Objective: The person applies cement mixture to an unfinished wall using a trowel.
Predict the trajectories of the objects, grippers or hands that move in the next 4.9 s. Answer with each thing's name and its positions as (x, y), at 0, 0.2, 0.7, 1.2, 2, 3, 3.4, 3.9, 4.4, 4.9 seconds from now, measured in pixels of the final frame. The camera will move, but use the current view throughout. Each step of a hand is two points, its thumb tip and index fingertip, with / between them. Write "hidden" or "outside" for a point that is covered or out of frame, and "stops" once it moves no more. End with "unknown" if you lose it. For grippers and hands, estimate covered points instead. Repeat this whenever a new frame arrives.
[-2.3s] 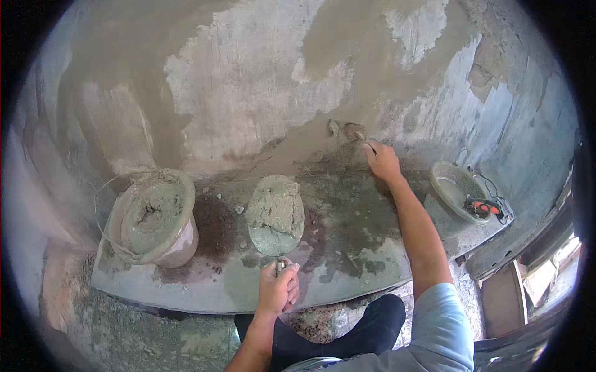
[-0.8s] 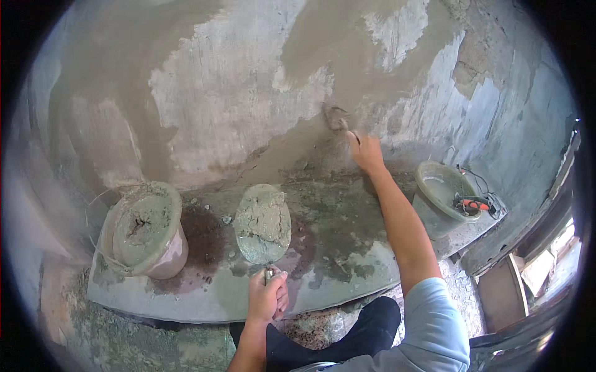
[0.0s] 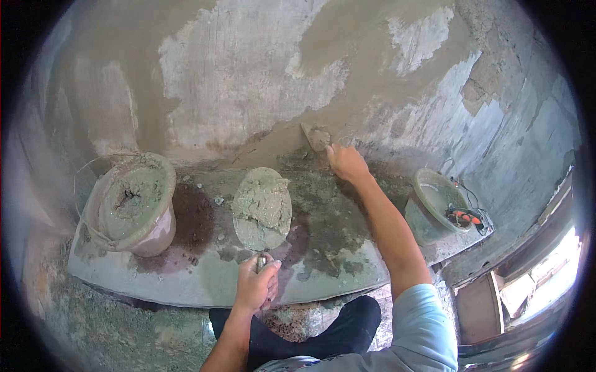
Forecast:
small pointed trowel: (318, 138) (345, 125) (314, 147) (338, 133) (318, 154) (316, 144) (325, 152) (340, 119) (380, 93) (311, 152)
right hand: (331, 148)/(338, 151) (349, 142)/(352, 142) (327, 161)/(333, 156) (349, 151)/(351, 148) (335, 168)/(341, 162) (333, 156)/(339, 155) (336, 165)/(342, 164) (353, 131)/(357, 131) (380, 112)/(385, 115) (328, 162)/(336, 156)

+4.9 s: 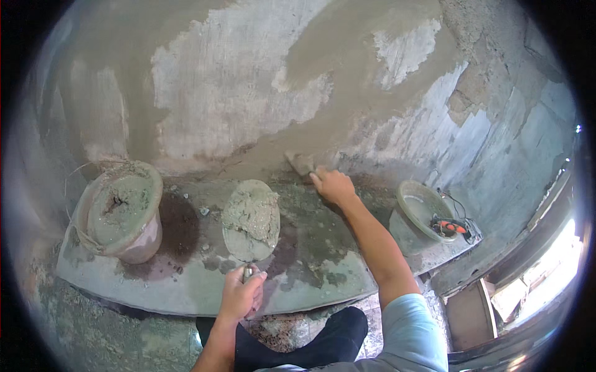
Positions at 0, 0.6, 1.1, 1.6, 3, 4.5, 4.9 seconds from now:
small pointed trowel: (302, 164) (297, 173) (293, 178) (284, 185) (263, 164) (250, 159) (243, 174)
large oval trowel: (250, 220) (248, 220) (251, 218) (249, 220) (213, 224) (207, 225) (205, 224)
left hand: (265, 274)/(257, 280) (264, 272)/(258, 278) (268, 272)/(261, 280) (267, 274)/(262, 283) (249, 272)/(244, 277) (245, 271)/(239, 276) (243, 270)/(239, 277)
right hand: (318, 174)/(326, 168) (313, 183)/(321, 180) (323, 201)/(321, 189) (317, 202)/(313, 190) (278, 173)/(286, 171) (263, 169)/(269, 169) (258, 183)/(266, 179)

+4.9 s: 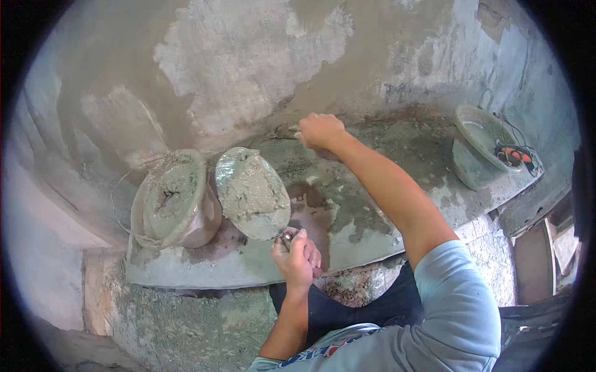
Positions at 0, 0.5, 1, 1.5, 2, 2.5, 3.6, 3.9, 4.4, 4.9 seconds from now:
small pointed trowel: (284, 132) (330, 121) (290, 130) (337, 92) (292, 140) (283, 126) (269, 140) (273, 135) (283, 131) (267, 139)
large oval trowel: (252, 193) (253, 191) (252, 192) (257, 189) (272, 185) (306, 180) (317, 169) stops
left hand: (301, 231)/(298, 238) (300, 229)/(298, 239) (300, 230)/(297, 238) (303, 229)/(300, 237) (315, 229)/(311, 238) (331, 235)/(330, 238) (339, 231)/(335, 223) stops
right hand: (301, 137)/(309, 131) (345, 133)/(354, 130) (305, 142)/(313, 141) (352, 104)/(356, 100) (336, 156)/(334, 141) (327, 140)/(321, 124) (289, 150)/(297, 142) (291, 140)/(298, 135) (304, 135)/(310, 135) (283, 145)/(291, 139)

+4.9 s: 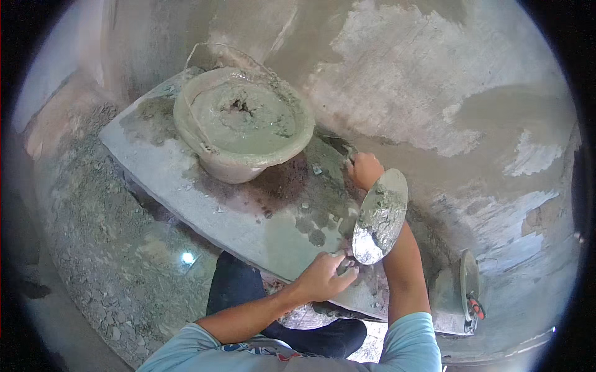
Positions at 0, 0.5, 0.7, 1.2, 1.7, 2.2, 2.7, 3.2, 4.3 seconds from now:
small pointed trowel: (339, 146) (369, 140) (348, 156) (369, 151) (372, 163) (375, 165) (359, 164) (382, 147) (416, 200)
large oval trowel: (380, 217) (380, 213) (378, 213) (384, 214) (391, 218) (377, 212) (382, 215) (379, 212) (363, 207)
right hand: (347, 162)/(354, 164) (368, 169)/(372, 167) (354, 176)/(358, 176) (373, 171)/(378, 171) (384, 177)/(386, 179) (394, 187)/(395, 185) (381, 188)/(378, 185) (389, 166)/(391, 166) (424, 240)/(429, 232)

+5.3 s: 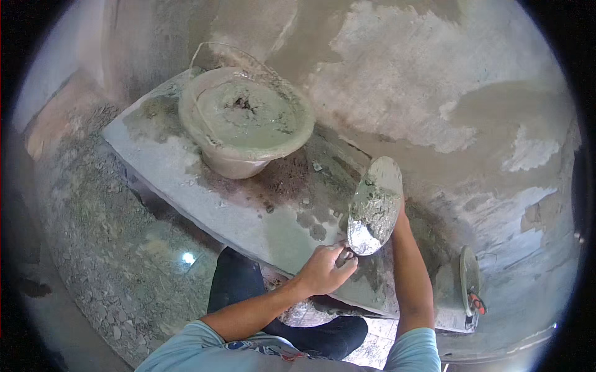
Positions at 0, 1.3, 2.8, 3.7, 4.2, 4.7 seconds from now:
small pointed trowel: hidden (314, 141) (329, 146) (343, 154) (329, 147) (323, 136)
large oval trowel: (374, 206) (355, 198) (355, 199) (360, 201) stops
right hand: (373, 175)/(369, 172) (329, 161)/(335, 159) (348, 165)/(351, 162) (370, 170)/(367, 170) (348, 168)/(352, 166) (330, 152)/(337, 155)

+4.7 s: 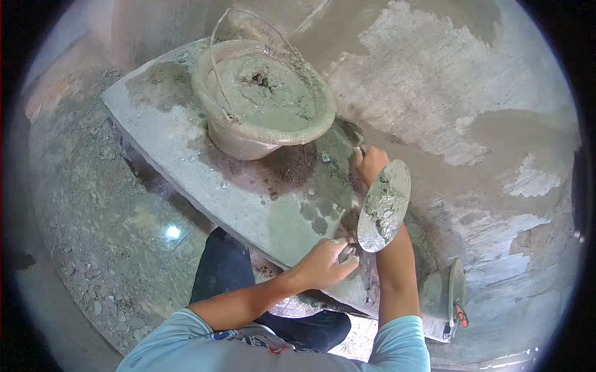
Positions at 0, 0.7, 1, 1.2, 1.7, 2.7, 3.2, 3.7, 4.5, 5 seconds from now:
small pointed trowel: (351, 131) (368, 134) (358, 150) (371, 148) (363, 158) (364, 157) (403, 143) (387, 166) (414, 202) (429, 188)
large oval trowel: (384, 206) (382, 204) (383, 205) (388, 207) (382, 206) (385, 210) (388, 210) (398, 213) (367, 202) (378, 215)
right hand: (356, 150)/(362, 154) (373, 154)/(377, 157) (367, 169)/(376, 173) (375, 169)/(383, 169) (372, 179)/(377, 172) (380, 177)/(379, 171) (404, 167)/(405, 165) (395, 181)/(395, 179) (422, 242)/(429, 233) (428, 225)/(435, 220)

